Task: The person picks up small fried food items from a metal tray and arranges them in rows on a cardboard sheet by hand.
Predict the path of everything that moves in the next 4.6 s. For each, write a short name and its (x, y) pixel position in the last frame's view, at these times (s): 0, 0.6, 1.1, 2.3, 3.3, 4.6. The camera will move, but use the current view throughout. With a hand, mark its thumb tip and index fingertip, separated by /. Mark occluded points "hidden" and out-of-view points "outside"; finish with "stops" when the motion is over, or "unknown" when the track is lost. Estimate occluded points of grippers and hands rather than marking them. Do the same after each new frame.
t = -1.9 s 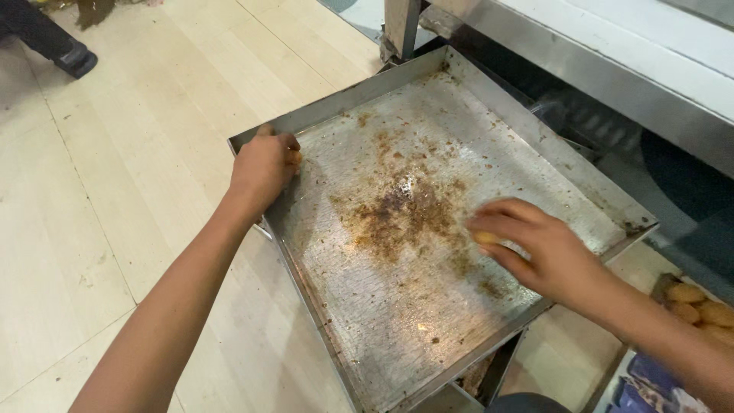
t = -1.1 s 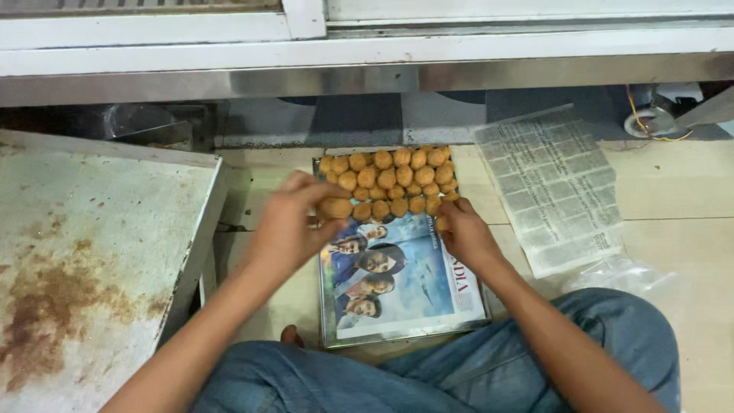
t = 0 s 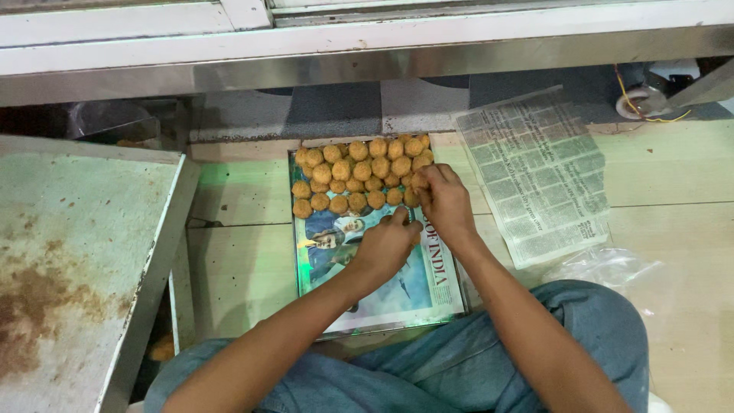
golden fried snack: hidden hidden (394, 230) (385, 232) (367, 189) (394, 184)
left hand: (411, 241)/(413, 234) (416, 242)/(416, 235) (404, 200)/(401, 177) (354, 181)/(350, 153) (270, 166)/(240, 137) (277, 172)/(250, 143)
right hand: (420, 189)/(422, 171) (422, 187)/(423, 166) (422, 189)/(425, 165) (390, 232)/(392, 215) (373, 196)/(364, 177) (398, 194)/(392, 178)

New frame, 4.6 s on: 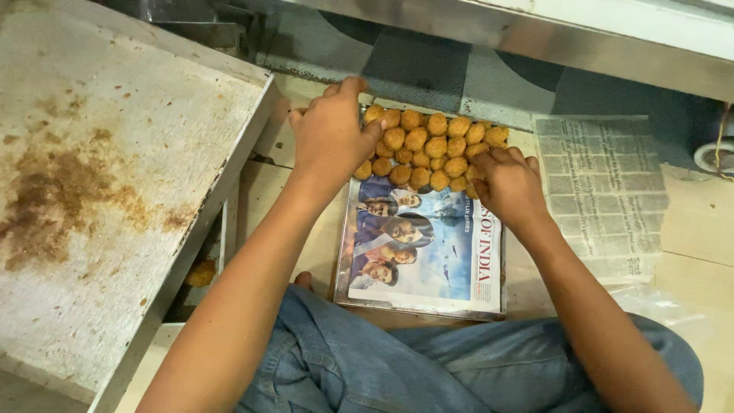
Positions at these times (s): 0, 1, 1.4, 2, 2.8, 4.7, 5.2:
empty stained metal tray: (75, 189) (75, 189) (75, 189) (75, 189) (67, 202) hidden hidden
metal tray of fried snacks: hidden hidden hidden hidden hidden (162, 177) (169, 202)
golden fried snack: (476, 172) (456, 166) (457, 166) (461, 166) hidden hidden hidden
left hand: (383, 126)/(362, 86) (381, 129)/(363, 91) (381, 130)/(363, 96) (389, 116)/(365, 77) outside (278, 325)/(250, 297) (276, 339)/(262, 331)
right hand: (478, 184)/(476, 165) (457, 177)/(460, 156) (459, 179)/(466, 158) (460, 180)/(471, 148) (203, 185)/(213, 188) unknown

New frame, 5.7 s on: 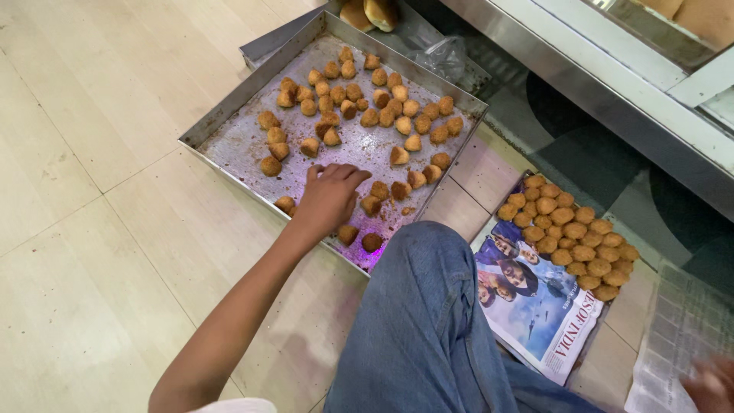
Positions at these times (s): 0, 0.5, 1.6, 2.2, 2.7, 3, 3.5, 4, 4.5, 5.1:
golden fried snack: (370, 205) (371, 183) (584, 150) (572, 222) hidden hidden hidden hidden hidden hidden
golden fried snack: (400, 190) (395, 182) (565, 198) (607, 244) hidden hidden hidden hidden hidden hidden
left hand: (354, 198)/(367, 178) (363, 192)/(374, 175) (584, 157)/(571, 150) (561, 229)/(564, 215) (581, 257)/(587, 238) (583, 254)/(589, 236) (579, 238)/(587, 233) (577, 241)/(586, 228) (597, 232)/(602, 202) (396, 169)/(414, 149)
right hand: (651, 313)/(668, 295) (408, 197)/(393, 177) (563, 214)/(573, 191) (608, 259)/(612, 239) (605, 267)/(610, 250) (608, 262)/(610, 247) (610, 264)/(610, 242) (607, 262)/(611, 246) (610, 251)/(627, 231) (429, 189)/(425, 183)

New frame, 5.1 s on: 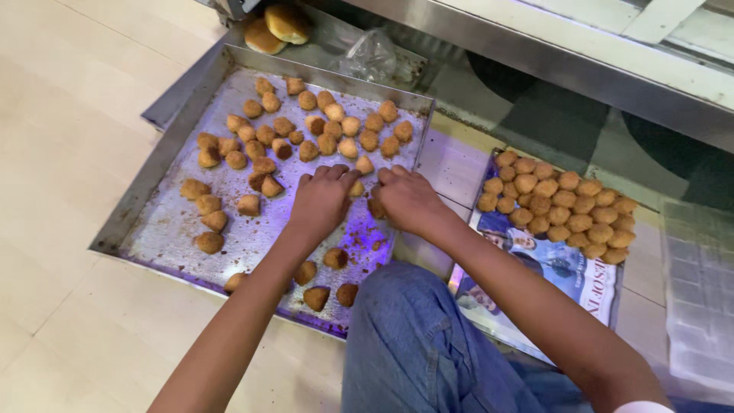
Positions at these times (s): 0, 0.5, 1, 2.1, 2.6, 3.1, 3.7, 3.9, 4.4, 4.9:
pale golden fried snack: (356, 188) (361, 176) (512, 177) (517, 189) (513, 178) hidden hidden hidden hidden hidden
golden fried snack: (375, 206) (464, 173) (534, 194) hidden hidden hidden hidden hidden hidden hidden
golden fried snack: hidden (363, 161) (363, 161) (363, 161) (363, 161) (363, 161) (354, 150) (373, 149) (567, 261) hidden
golden fried snack: hidden (392, 190) (392, 190) (392, 190) (392, 190) (392, 190) (401, 190) (405, 190) (623, 274) (604, 261)
left hand: (344, 198)/(355, 171) (362, 188)/(363, 159) (519, 189)/(521, 164) (516, 195)/(527, 181) (517, 178)/(525, 139) (326, 174)/(322, 150) (357, 156)/(353, 137) (386, 159)/(379, 133) (573, 264)/(575, 250) (602, 264)/(610, 252)
right hand: (385, 208)/(379, 203) (455, 195)/(462, 172) (546, 203)/(549, 188) (548, 203)/(546, 195) (555, 211)/(572, 186) (402, 197)/(397, 181) (375, 187)/(372, 175) (408, 210)/(415, 175) (619, 284)/(635, 262) (618, 266)/(624, 256)

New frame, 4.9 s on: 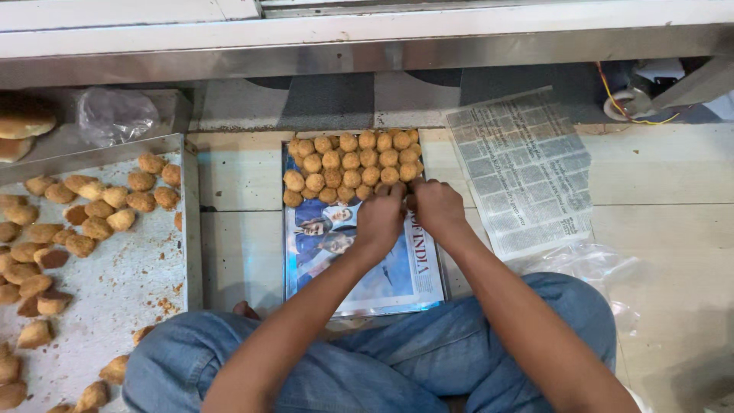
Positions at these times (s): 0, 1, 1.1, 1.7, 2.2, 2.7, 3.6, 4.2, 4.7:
golden fried snack: (147, 331) (147, 331) (147, 331) (116, 330) (288, 213) hidden hidden hidden hidden
golden fried snack: (178, 220) (178, 220) (178, 220) (156, 233) (364, 213) hidden hidden hidden hidden
golden fried snack: (115, 369) (115, 369) (115, 369) (115, 369) (115, 369) (115, 369) (115, 369) (63, 373) (5, 371)
left hand: (399, 208)/(399, 196) (133, 311)/(122, 283) (123, 356)/(114, 324) (119, 339)/(109, 322) (283, 243)/(280, 222) (356, 214)/(365, 193) (147, 308)/(143, 278) (68, 389)/(62, 352) (29, 373)/outside
right hand: (415, 202)/(417, 191) (247, 250)/(243, 228) (182, 275)/(170, 257) (164, 236)/(164, 232) (359, 222)/(361, 205) (383, 208)/(378, 192) (274, 238)/(271, 223) (124, 332)/(100, 325) (149, 374)/(124, 392)

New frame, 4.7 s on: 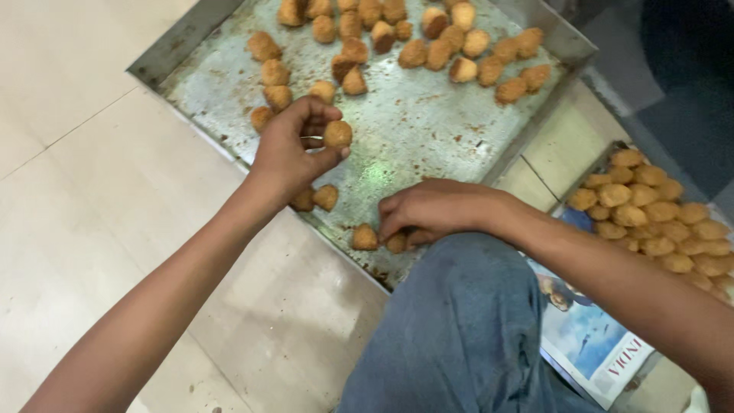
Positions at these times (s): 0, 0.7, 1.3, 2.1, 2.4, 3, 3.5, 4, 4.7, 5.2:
golden fried snack: (337, 134) (688, 283) (648, 275) (645, 271) (644, 269) (644, 269) (644, 269) (644, 269) hidden hidden
golden fried snack: (397, 242) (662, 295) (641, 279) (659, 287) (660, 287) (660, 287) (660, 287) (660, 287) hidden hidden
left hand: (345, 153)/(337, 119) (661, 281)/(691, 267) (630, 268)/(652, 262) (644, 270)/(657, 265) (662, 247)/(689, 239) (661, 238)/(677, 233) (667, 244)/(685, 234) (657, 247)/(681, 233) (564, 192)/(616, 133) (465, 93)/(472, 81)
right hand: (413, 251)/(383, 241) (687, 317)/(711, 294) (668, 296)/(681, 280) (668, 297)/(684, 287) (689, 292)/(720, 279) (694, 291)/(724, 284) (697, 292)/(724, 287) (699, 293)/(724, 290) (682, 260)/(707, 250) (513, 110)/(517, 96)

